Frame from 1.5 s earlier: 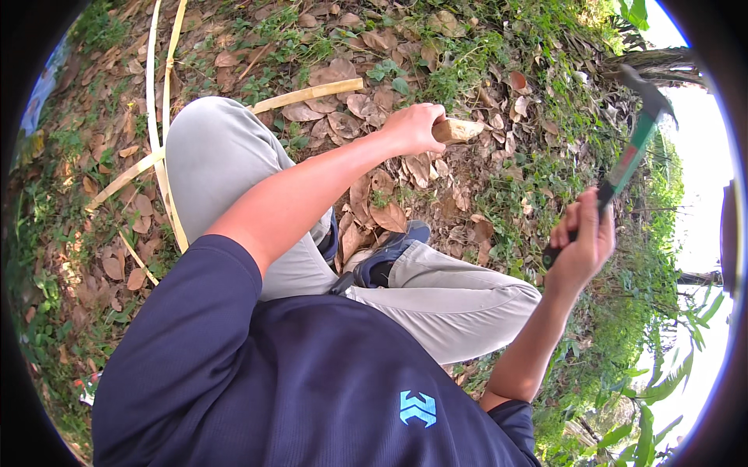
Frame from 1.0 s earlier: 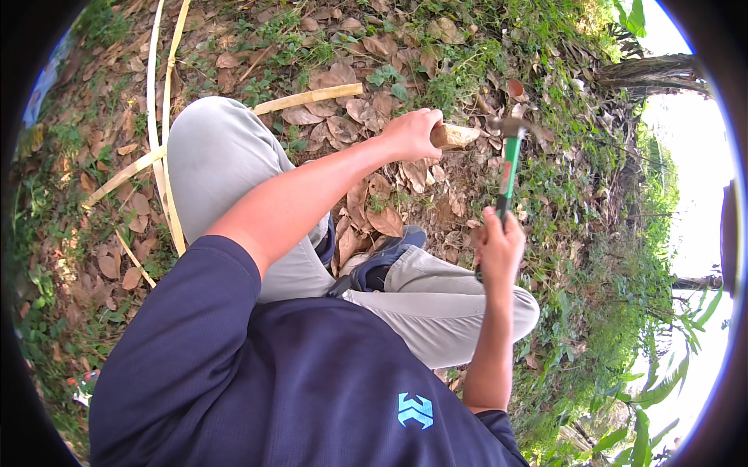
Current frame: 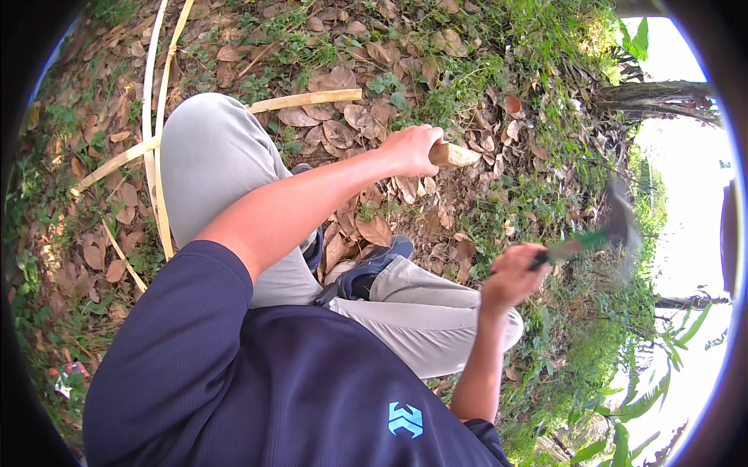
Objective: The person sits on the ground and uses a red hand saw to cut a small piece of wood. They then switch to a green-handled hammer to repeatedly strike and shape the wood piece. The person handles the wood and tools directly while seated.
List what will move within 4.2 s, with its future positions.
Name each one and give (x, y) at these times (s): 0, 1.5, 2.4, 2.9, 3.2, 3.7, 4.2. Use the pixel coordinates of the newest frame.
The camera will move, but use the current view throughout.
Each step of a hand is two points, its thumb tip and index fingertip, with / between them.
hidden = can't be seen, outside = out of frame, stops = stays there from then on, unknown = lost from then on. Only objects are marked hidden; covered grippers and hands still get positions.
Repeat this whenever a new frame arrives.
green-handled claw hammer: (579, 243) (527, 208) (596, 297) (611, 267) (479, 215) (469, 212) (536, 264)
right hand: (523, 240)/(515, 249) (511, 241)/(503, 254) (549, 272)/(541, 268) (559, 271)/(553, 266) (463, 245)/(461, 252) (461, 251)/(460, 256) (487, 259)/(490, 261)

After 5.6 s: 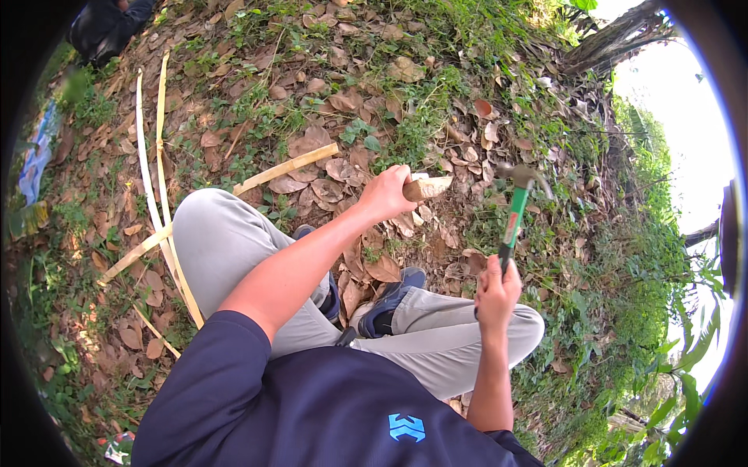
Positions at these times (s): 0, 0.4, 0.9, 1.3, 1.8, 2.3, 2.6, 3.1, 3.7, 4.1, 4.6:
green-handled claw hammer: (513, 222) (454, 236) (519, 214) (512, 203) (491, 203) (446, 202) (494, 229) (460, 214) (464, 222) (459, 223) (531, 226)
wedge-shaped wood block: (425, 188) (423, 193) (416, 177) (410, 178) (410, 171) (406, 177) (416, 174) (419, 176) (427, 186) (426, 190) (423, 183)
left hand: (414, 206)/(403, 186) (415, 209)/(404, 187) (407, 196)/(396, 175) (406, 197)/(393, 178) (409, 192)/(394, 174) (407, 193)/(392, 177) (412, 194)/(395, 176) (416, 195)/(400, 175) stops
right hand: (496, 259)/(490, 268) (458, 266)/(463, 270) (492, 229)/(495, 233) (493, 221)/(494, 238) (480, 224)/(482, 233) (462, 237)/(466, 241) (473, 236)/(476, 250) (467, 239)/(473, 249) (473, 246)/(475, 255) (471, 247)/(477, 256) (485, 235)/(488, 244)

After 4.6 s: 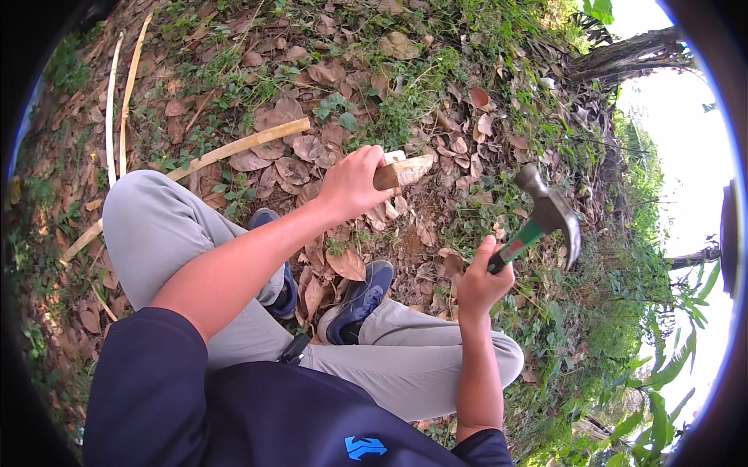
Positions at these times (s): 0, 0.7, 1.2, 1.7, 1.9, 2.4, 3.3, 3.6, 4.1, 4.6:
green-handled claw hammer: (524, 238) (462, 209) (485, 212) (443, 210) (522, 229) (470, 205) (482, 204) (502, 198) (486, 202) (495, 207)
right hand: (468, 242)/(470, 252) (455, 242)/(458, 256) (475, 242)/(473, 258) (453, 243)/(458, 256) (477, 240)/(474, 255) (463, 242)/(464, 254) (472, 244)/(474, 256) (489, 236)/(484, 253) (465, 236)/(467, 249) (474, 244)/(472, 256)

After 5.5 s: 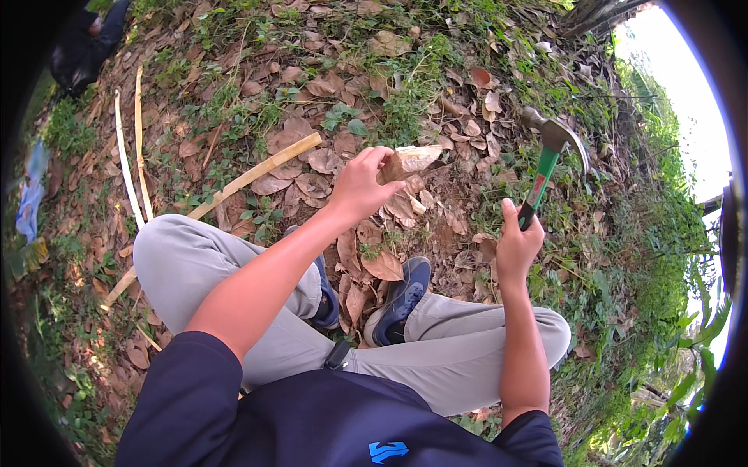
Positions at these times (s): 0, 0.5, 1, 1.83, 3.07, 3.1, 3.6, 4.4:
green-handled claw hammer: (541, 179) (473, 169) (469, 167) (450, 176) (451, 180) (450, 180) (467, 172) (489, 169)
wedge-shaped wood block: (409, 162) (419, 194) (425, 195) (416, 204) (416, 203) (415, 203) (414, 197) (395, 163)
left hand: (401, 183)/(390, 157) (401, 208)/(408, 177) (417, 186)/(416, 173) (408, 186)/(414, 183) (405, 197)/(419, 184) (405, 199)/(419, 184) (408, 213)/(396, 186) (400, 177)/(373, 166)
right hand: (508, 200)/(505, 223) (454, 206)/(455, 212) (453, 206)/(451, 214) (429, 224)/(437, 234) (429, 228)/(439, 239) (429, 227)/(439, 239) (448, 214)/(456, 229) (464, 205)/(473, 226)

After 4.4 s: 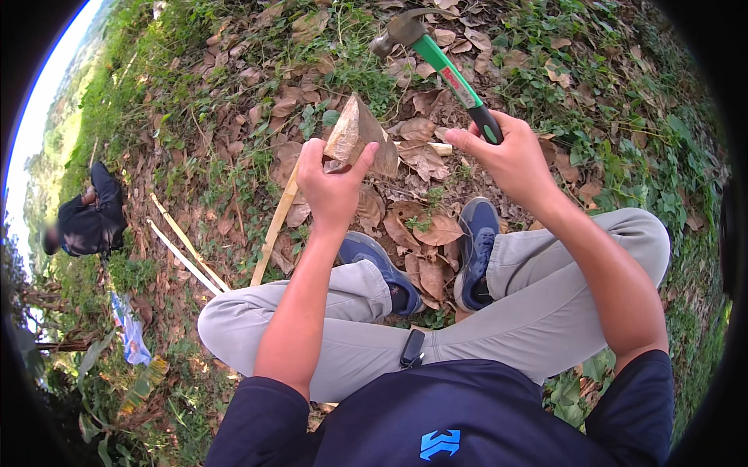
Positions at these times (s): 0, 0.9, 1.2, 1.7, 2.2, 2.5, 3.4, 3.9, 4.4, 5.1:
green-handled claw hammer: (449, 75) (414, 151) (414, 139) (462, 95) (447, 130) (545, 94) (456, 103) (512, 34) (471, 77) (450, 91)
wedge-shaped wood block: (359, 138) (341, 125) (350, 128) (361, 123) (382, 141) (394, 136) (375, 130) (353, 121) (368, 128) (370, 131)
left hand: (374, 147)/(339, 157) (366, 141)/(341, 130) (372, 140)/(343, 124) (380, 138)/(351, 119) (399, 152)/(376, 125) (405, 158)/(384, 127) (393, 146)/(363, 122) (371, 139)/(342, 122) (382, 144)/(353, 124) (384, 148)/(355, 128)
right hand: (448, 136)/(480, 149) (454, 181)/(476, 184) (448, 176)/(468, 177) (476, 138)/(492, 153) (470, 135)/(495, 148) (496, 108)/(510, 129) (490, 116)/(516, 136) (496, 95)/(518, 120) (495, 118)/(513, 135) (489, 124)/(499, 134)

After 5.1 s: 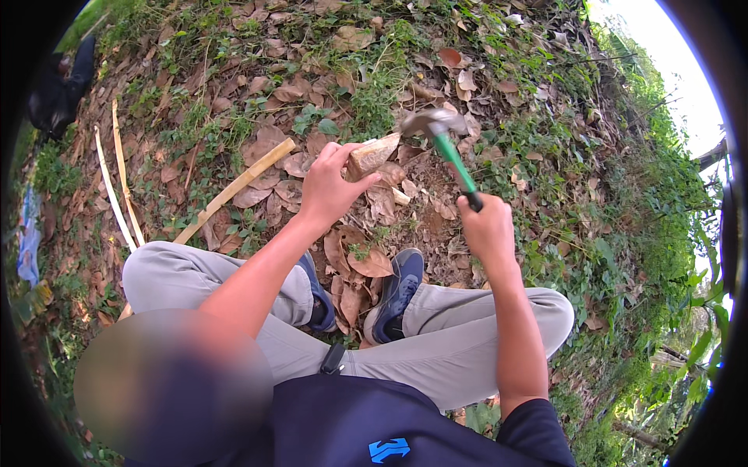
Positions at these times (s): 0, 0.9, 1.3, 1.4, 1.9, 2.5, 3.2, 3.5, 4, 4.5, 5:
green-handled claw hammer: (451, 159) (519, 144) (522, 163) (439, 156) (516, 145) (463, 149) (460, 138) (436, 144) (534, 147) (446, 153) (487, 135)
wedge-shaped wood block: (372, 156) (364, 146) (366, 148) (368, 151) (357, 137) (360, 143) (361, 145) (368, 153) stops
left hand: (376, 175)/(360, 147) (372, 166)/(351, 141) (372, 168)/(352, 143) (373, 170)/(354, 144) (368, 159)/(344, 134) (370, 164)/(350, 138) (369, 167)/(350, 142) (373, 175)/(357, 149) stops
right hand: (468, 195)/(469, 205) (475, 175)/(473, 199) (466, 179)/(466, 208) (453, 184)/(461, 210) (478, 179)/(476, 204) (459, 191)/(465, 209) (461, 187)/(466, 204) (456, 193)/(461, 205) (479, 175)/(477, 192) (457, 197)/(461, 211) (465, 188)/(467, 203)

